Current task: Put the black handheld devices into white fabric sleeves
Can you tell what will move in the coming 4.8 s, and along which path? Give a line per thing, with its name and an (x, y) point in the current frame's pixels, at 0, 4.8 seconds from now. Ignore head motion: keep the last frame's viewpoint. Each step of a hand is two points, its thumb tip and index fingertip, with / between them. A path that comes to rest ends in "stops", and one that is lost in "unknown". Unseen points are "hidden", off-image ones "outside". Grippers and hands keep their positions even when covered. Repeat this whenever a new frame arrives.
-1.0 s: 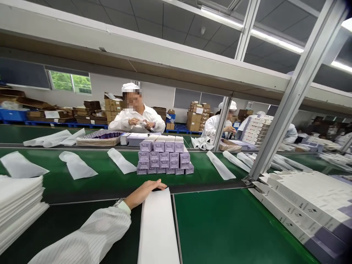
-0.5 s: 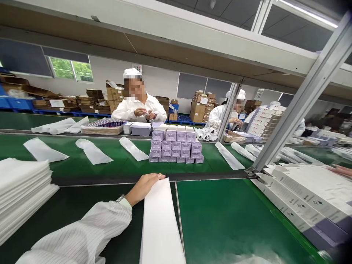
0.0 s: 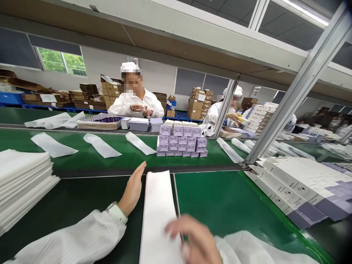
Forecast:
right hand: (177, 238)/(163, 228) (181, 174)/(171, 171)

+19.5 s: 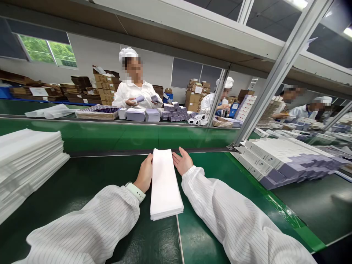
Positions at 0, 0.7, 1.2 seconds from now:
left hand: (155, 156)/(160, 157) (158, 164)/(157, 157) (157, 163)/(157, 157)
right hand: (180, 150)/(179, 149) (175, 158)/(173, 153) (181, 153)/(180, 152)

